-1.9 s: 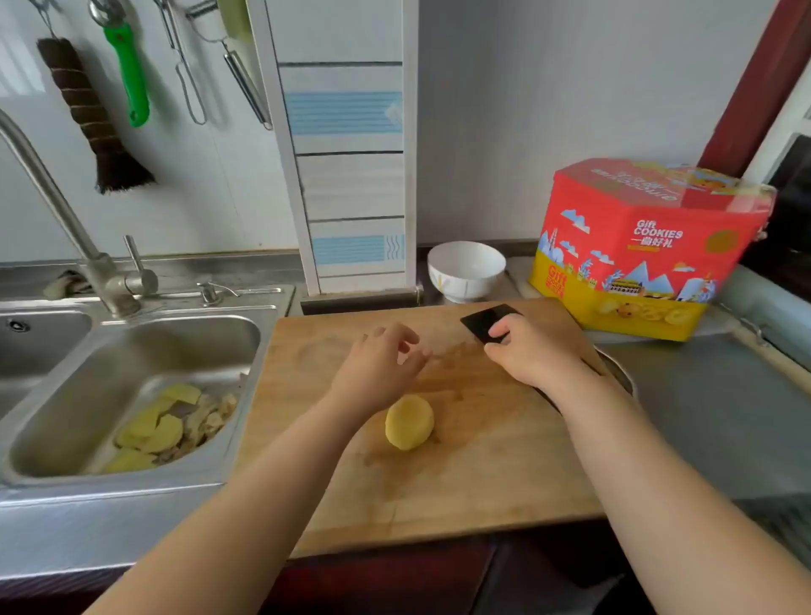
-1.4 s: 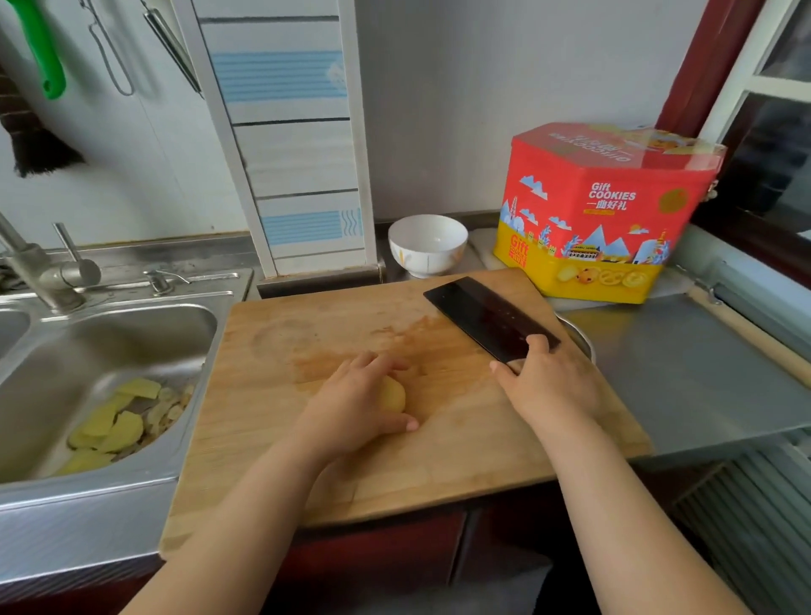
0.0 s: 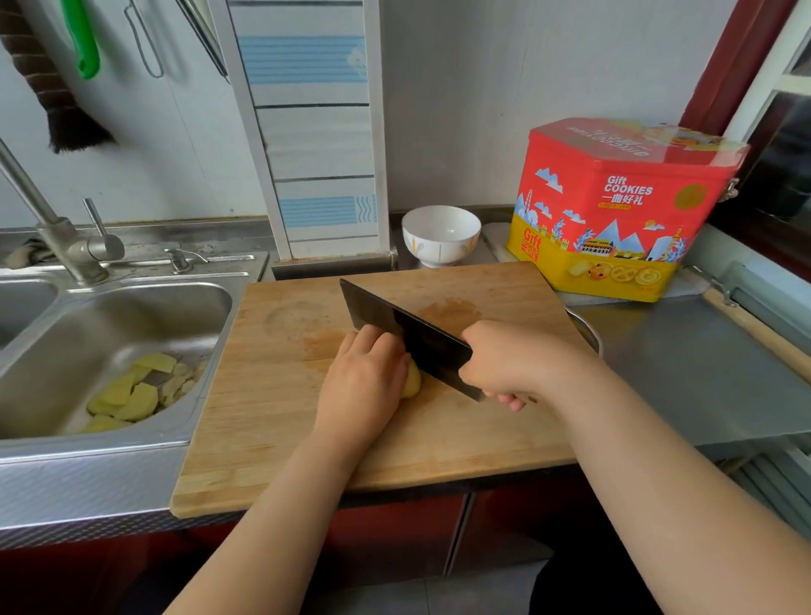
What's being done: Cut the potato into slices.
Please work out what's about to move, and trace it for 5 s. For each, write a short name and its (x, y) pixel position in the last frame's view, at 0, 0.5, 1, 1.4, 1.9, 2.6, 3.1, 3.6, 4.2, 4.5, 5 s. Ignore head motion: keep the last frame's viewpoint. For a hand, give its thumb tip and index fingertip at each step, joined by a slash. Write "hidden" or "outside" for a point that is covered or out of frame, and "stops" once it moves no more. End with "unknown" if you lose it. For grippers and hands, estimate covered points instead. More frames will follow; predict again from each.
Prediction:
cleaver with wooden handle: (423, 342) (421, 327) (422, 330) (423, 325) (417, 340) (412, 320) (405, 329) (405, 331) (407, 321) (405, 327) (411, 325)
right hand: (469, 367)/(455, 335) (465, 350)/(471, 352) (458, 352)/(463, 360) (459, 348)/(467, 358) (457, 370)/(464, 382) (447, 343)/(454, 355) (455, 357)/(453, 377) (446, 352)/(446, 353) (447, 348)/(455, 368) (441, 356)/(447, 369) (447, 357)/(454, 369)

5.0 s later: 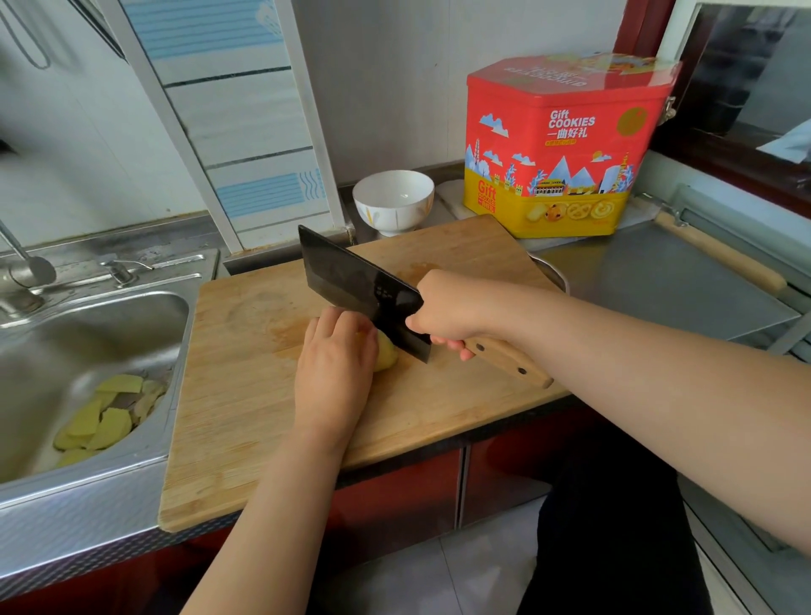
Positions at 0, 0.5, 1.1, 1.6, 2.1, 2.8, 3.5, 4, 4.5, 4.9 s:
cleaver with wooden handle: (378, 294) (367, 288) (364, 304) (369, 290) (363, 287) (362, 305) (369, 303) (374, 305) (366, 290) (364, 293)
right hand: (418, 320)/(428, 331) (412, 311)/(418, 327) (416, 332)/(420, 349) (408, 310)/(415, 318) (405, 304)/(414, 319) (413, 333)/(417, 351) (400, 325)/(407, 331) (406, 325)/(413, 323) (413, 311)/(420, 323) (415, 318)/(417, 326)

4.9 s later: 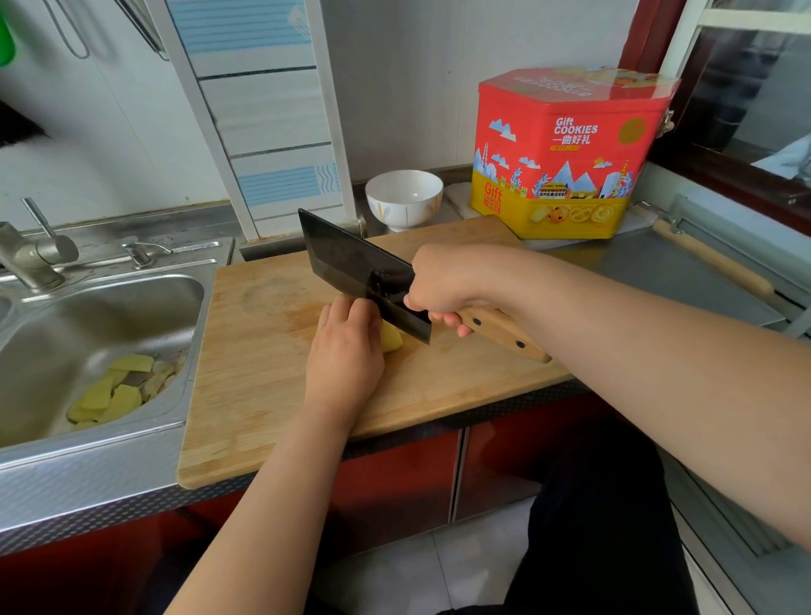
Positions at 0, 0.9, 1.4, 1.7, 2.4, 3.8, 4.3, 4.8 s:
cleaver with wooden handle: (376, 276) (385, 286) (376, 275) (374, 280) (373, 288) (382, 299) stops
thin potato slice: hidden hidden hidden hidden (381, 318) (388, 230) hidden hidden
left hand: (368, 322)/(367, 317) (368, 323)/(369, 321) (367, 324)/(369, 318) (368, 325)/(368, 320) (368, 322)/(363, 317) (379, 209)/(380, 209) (397, 269)/(395, 274) (390, 217)/(371, 227)
right hand: (423, 301)/(424, 311) (419, 307)/(428, 314) (414, 294)/(424, 300) (417, 302)/(423, 314) (422, 326)/(421, 338) (415, 319)/(423, 333) (419, 318)/(425, 326) (417, 321)/(417, 333)

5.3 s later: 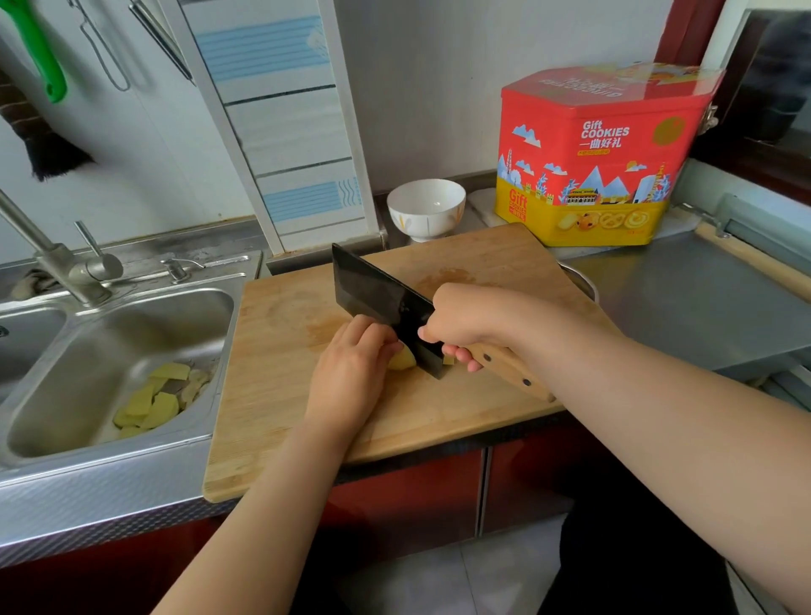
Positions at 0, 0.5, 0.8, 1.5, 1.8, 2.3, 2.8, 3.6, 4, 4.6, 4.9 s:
cleaver with wooden handle: (397, 308) (391, 295) (387, 295) (380, 312) (394, 306) (379, 292) (373, 304) (386, 310) stops
thin potato slice: hidden hidden hidden hidden hidden hidden hidden (361, 354) (355, 360) (352, 371) (389, 243)
left hand: (392, 344)/(387, 343) (385, 343)/(386, 342) (385, 344)/(387, 345) (386, 344)/(388, 341) (386, 344)/(386, 347) (384, 345)/(386, 346) (385, 346)/(387, 344) (399, 342)/(367, 314) (378, 374)/(354, 325) (348, 356)/(343, 336) (372, 226)/(368, 219)
right hand: (432, 331)/(440, 342) (427, 313)/(444, 335) (423, 314)/(432, 321) (427, 338)/(432, 357) (426, 328)/(440, 330) (416, 310)/(431, 331) (420, 334)/(425, 350) (427, 336)/(428, 349) (423, 334)/(428, 349) stops

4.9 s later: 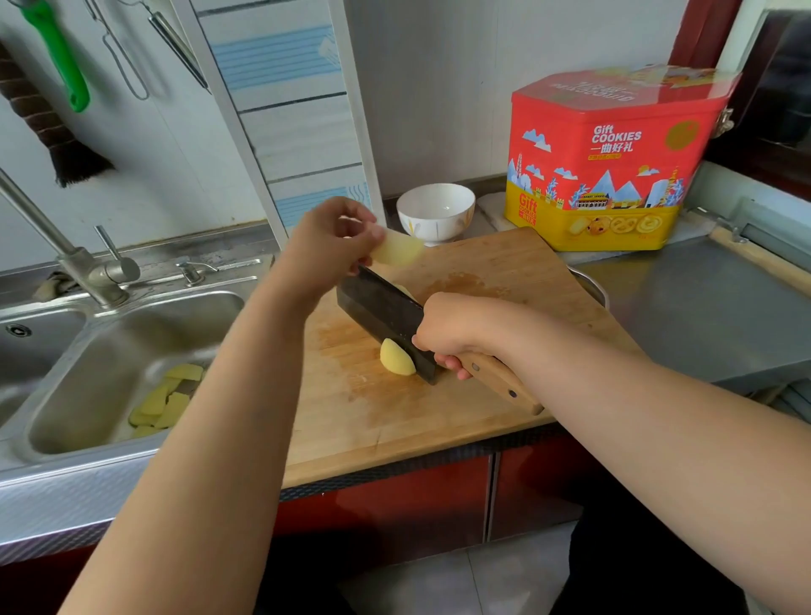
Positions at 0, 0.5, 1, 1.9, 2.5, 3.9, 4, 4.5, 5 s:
cleaver with wooden handle: (394, 320) (405, 322) (400, 320) (387, 301) (384, 306) (381, 304) (382, 305) (377, 315) (386, 302)
left hand: (380, 232)/(376, 226) (416, 266)/(401, 284) (371, 269)/(366, 277) (385, 351)/(387, 349) stops
right hand: (427, 337)/(436, 355) (426, 337)/(433, 346) (428, 337)/(435, 351) (420, 318)/(433, 335) (422, 330)/(429, 352) (425, 326)/(434, 347) (427, 327)/(433, 348) (421, 347)/(427, 362) (417, 322)/(432, 338)

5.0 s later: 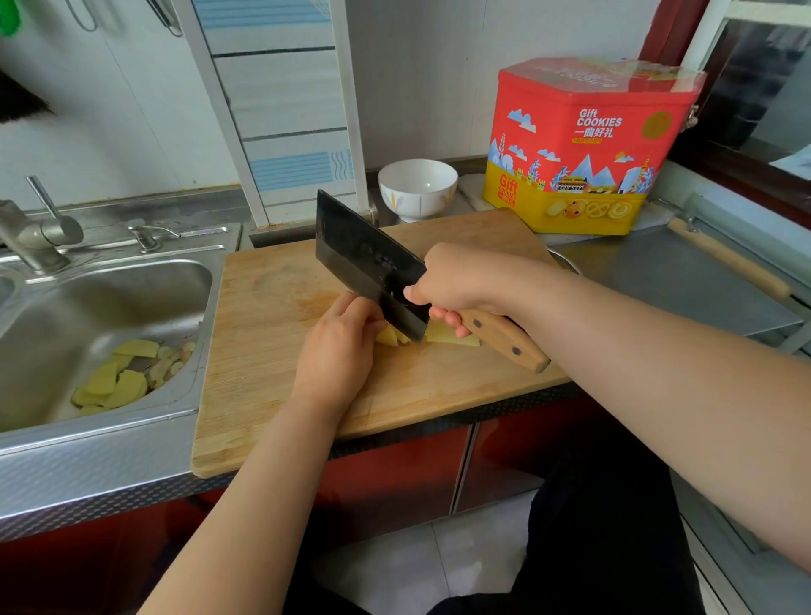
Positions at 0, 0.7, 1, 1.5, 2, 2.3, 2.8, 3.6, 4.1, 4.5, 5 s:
cleaver with wooden handle: (380, 269) (372, 272) (367, 274) (372, 282) (380, 270) (367, 270) (368, 272) (396, 257) (427, 251) (445, 247) (454, 279)
peeled potato: (385, 334) (385, 336) (384, 337) (384, 335) (384, 334) (380, 335) (382, 334) (391, 324) (408, 317) stops
left hand: (373, 322)/(376, 322) (371, 322)/(374, 323) (368, 323)/(372, 322) (369, 325)/(379, 321) (369, 321)/(375, 322) (366, 319)/(369, 323) (367, 324)/(372, 325) (397, 335)/(382, 305) (424, 334)/(399, 286) (400, 218)/(394, 195) (439, 279)/(440, 243)
right hand: (411, 291)/(426, 306) (411, 296)/(416, 316) (410, 304)/(411, 319) (412, 309)/(416, 325) (410, 289)/(426, 302) (401, 289)/(415, 309) (406, 295)/(412, 302) (425, 277)/(443, 294) (453, 273)/(469, 293) (456, 274)/(477, 264) (459, 309)/(493, 279)

